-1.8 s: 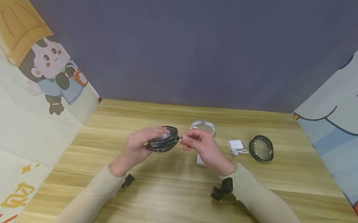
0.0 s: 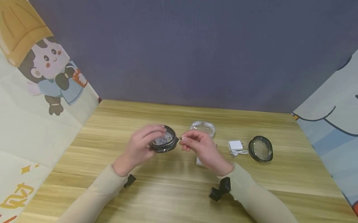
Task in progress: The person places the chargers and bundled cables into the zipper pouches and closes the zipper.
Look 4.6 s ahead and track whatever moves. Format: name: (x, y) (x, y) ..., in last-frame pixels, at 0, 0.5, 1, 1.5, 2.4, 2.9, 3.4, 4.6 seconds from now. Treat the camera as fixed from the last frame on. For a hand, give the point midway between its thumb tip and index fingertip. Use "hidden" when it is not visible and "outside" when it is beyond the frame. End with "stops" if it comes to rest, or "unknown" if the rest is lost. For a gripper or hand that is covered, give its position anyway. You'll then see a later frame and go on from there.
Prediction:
black-rimmed clear zipper pouch: (163, 139) (165, 140) (166, 140) (167, 140) (167, 139) (168, 138) stops

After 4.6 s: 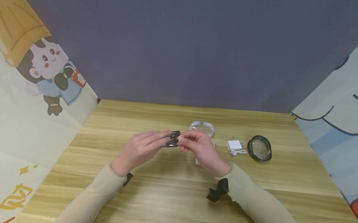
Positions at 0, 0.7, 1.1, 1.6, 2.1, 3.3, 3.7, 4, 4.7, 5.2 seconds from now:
black-rimmed clear zipper pouch: (169, 139) (167, 138) (159, 135) (148, 132) (144, 138) (140, 134) stops
left hand: (168, 141) (163, 140) (159, 138) (149, 132) (145, 133) (139, 128) (140, 126) (146, 122) (178, 136) (198, 144)
right hand: (179, 142) (181, 140) (188, 141) (192, 142) (198, 141) (218, 125) (213, 128) (209, 130) stops

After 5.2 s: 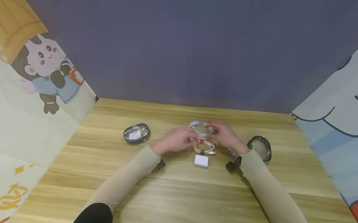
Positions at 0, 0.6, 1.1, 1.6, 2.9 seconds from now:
coiled pink cable: (204, 147) (204, 147) (204, 147) (203, 148) (200, 137)
left hand: (198, 144) (197, 142) (199, 147) (198, 145) (195, 133)

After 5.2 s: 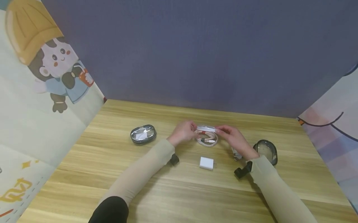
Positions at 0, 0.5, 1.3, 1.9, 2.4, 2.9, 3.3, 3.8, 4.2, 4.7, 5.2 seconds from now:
white-rimmed clear zipper pouch: (207, 136) (203, 145) stops
coiled pink cable: (206, 137) (199, 150) (198, 151) stops
white charger: (207, 163) (207, 163) (207, 163) (207, 163) (207, 163) (207, 163) (197, 175) (198, 174) (197, 168) (196, 148) (199, 145)
left hand: (201, 134) (199, 146) (196, 146) (188, 154) (197, 169) (197, 175) (197, 176) (196, 175) (196, 168) (195, 149) (196, 146)
right hand: (217, 130) (212, 139) stops

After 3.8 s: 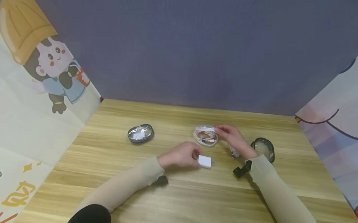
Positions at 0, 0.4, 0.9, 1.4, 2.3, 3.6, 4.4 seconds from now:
white charger: (205, 162) (204, 155) (201, 137) (202, 134) (204, 134) (202, 134) (203, 137)
left hand: (203, 163) (202, 157) (199, 139) (200, 136) (196, 133) (188, 129) (189, 129)
right hand: (216, 129) (216, 129) (216, 129) (217, 129) (215, 134) (207, 132) (205, 135)

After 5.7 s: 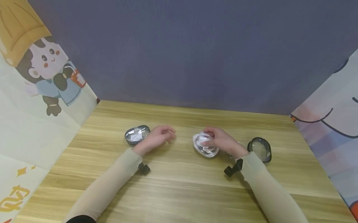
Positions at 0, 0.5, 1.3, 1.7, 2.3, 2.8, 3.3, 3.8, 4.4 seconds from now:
white-rimmed clear zipper pouch: (205, 144) (203, 143) (202, 138) (201, 137) (212, 140) (211, 141) (205, 141) (203, 150) (206, 151)
coiled pink cable: (206, 148) hidden hidden hidden hidden hidden hidden hidden (206, 156)
left hand: (176, 134) (185, 139) (197, 139) (197, 138) (214, 141) (213, 141) (207, 140) (200, 140) (197, 140)

